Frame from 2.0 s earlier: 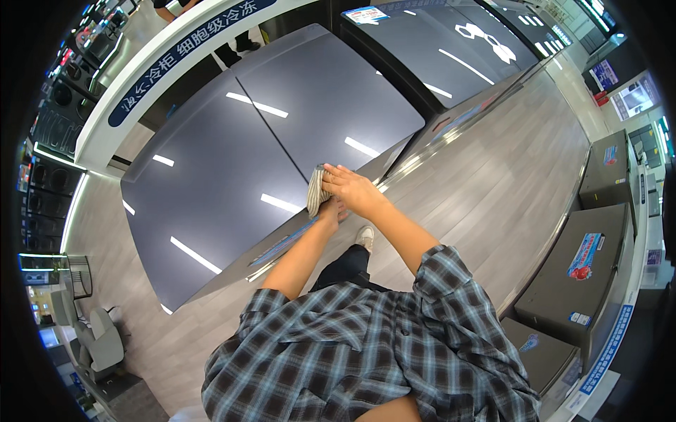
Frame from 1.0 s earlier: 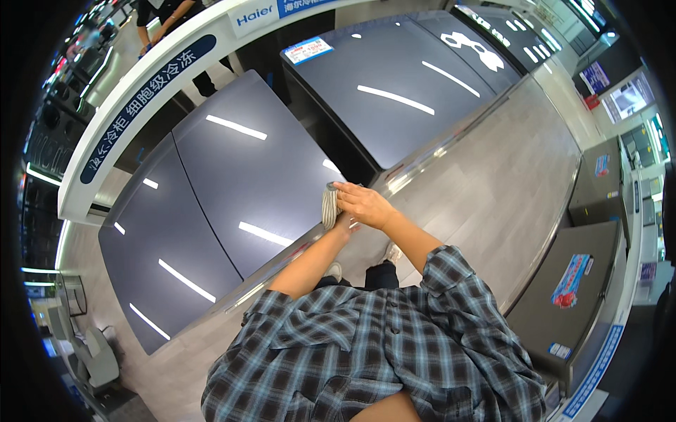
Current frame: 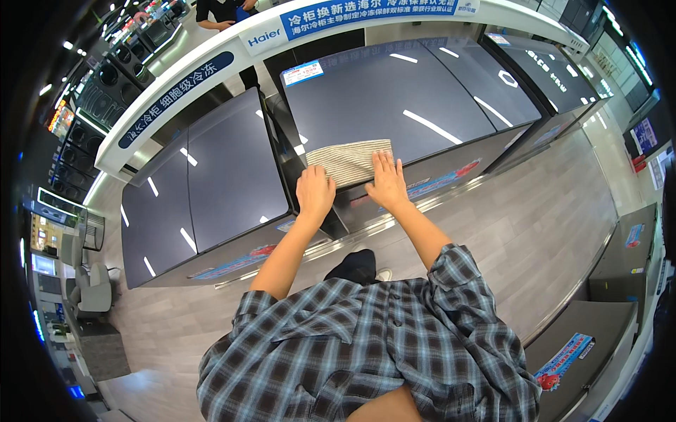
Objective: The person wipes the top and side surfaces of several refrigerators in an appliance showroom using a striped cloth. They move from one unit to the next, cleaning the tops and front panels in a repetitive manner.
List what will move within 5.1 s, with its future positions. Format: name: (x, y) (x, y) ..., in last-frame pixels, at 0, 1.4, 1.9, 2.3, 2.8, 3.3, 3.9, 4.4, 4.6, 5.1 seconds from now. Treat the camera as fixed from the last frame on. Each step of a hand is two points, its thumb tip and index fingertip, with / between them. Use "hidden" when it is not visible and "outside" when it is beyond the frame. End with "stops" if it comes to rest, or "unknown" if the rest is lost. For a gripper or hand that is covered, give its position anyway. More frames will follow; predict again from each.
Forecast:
striped cloth: (350, 161) (333, 121) (322, 97) (317, 86) (311, 73) (323, 63) (344, 56) (357, 66) (362, 76) (378, 106)
left hand: (331, 178)/(322, 171) (330, 133)/(317, 117) (318, 107)/(308, 93) unknown
right hand: (370, 180)/(376, 151) (349, 133)/(346, 116) (335, 108)/(334, 93) unknown

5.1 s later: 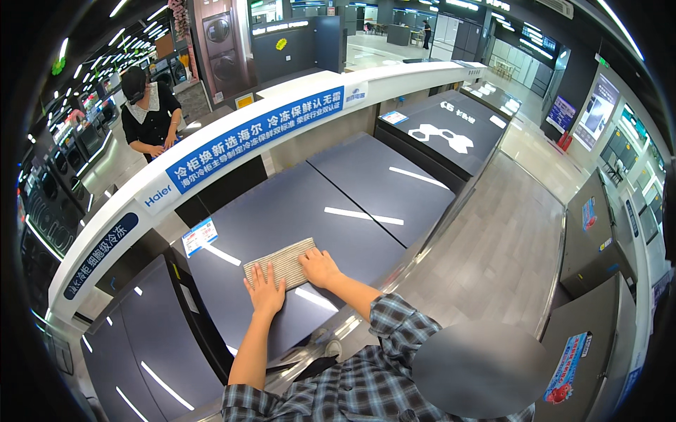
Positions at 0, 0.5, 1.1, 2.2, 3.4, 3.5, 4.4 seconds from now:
striped cloth: (282, 266) (288, 319) (282, 327) (363, 260) (300, 203) (296, 202) (292, 180)
left hand: (283, 280)/(267, 263) (286, 335)/(268, 315) (279, 343)/(259, 326) (377, 274)/(354, 260) (307, 210)/(289, 201) (304, 207)/(286, 199) unknown
right hand: (306, 267)/(302, 259) (313, 323)/(309, 314) (301, 344)/(292, 323) (384, 267)/(382, 247) (305, 204)/(308, 183) (302, 202)/(304, 182) (297, 179)/(299, 163)

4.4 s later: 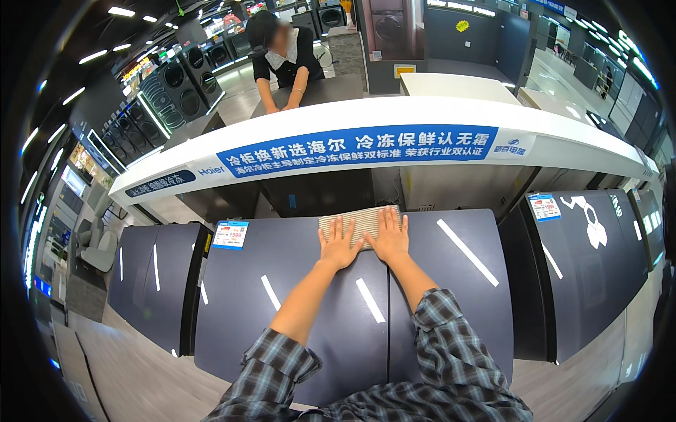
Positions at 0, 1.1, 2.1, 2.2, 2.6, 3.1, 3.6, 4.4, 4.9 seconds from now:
striped cloth: (360, 228) (421, 249) (420, 362) (420, 369) (424, 379) (470, 369) (479, 342) (470, 267) (465, 238)
right hand: (365, 232)/(383, 209) (427, 253)/(447, 230) (426, 364)/(455, 339) (426, 371)/(454, 347) (434, 383)/(458, 360) (476, 379)/(499, 358) (488, 350)/(510, 329) (484, 276)/(500, 257) (478, 244)/(492, 227)

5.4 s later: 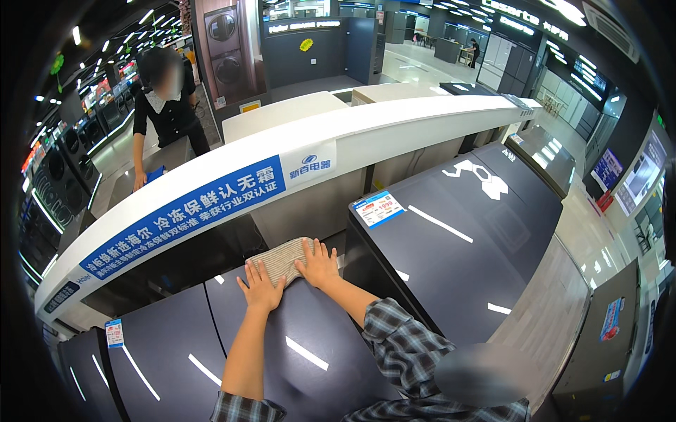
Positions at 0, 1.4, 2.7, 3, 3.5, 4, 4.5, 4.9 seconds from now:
striped cloth: (281, 263) (289, 275) (183, 325) (147, 341) (128, 375) (136, 389) (179, 377) (254, 362)
left hand: (284, 278)/(257, 262) (285, 274)/(276, 267) (189, 322)/(182, 303) (153, 339)/(145, 322) (133, 375)/(123, 360) (147, 384)/(133, 371) unknown
right hand: (297, 262)/(307, 238) (299, 287)/(305, 274) (200, 371)/(189, 344) (165, 383)/(151, 359) (151, 413)/(137, 392) outside/(145, 402) (204, 415)/(194, 391) (275, 406)/(269, 382)

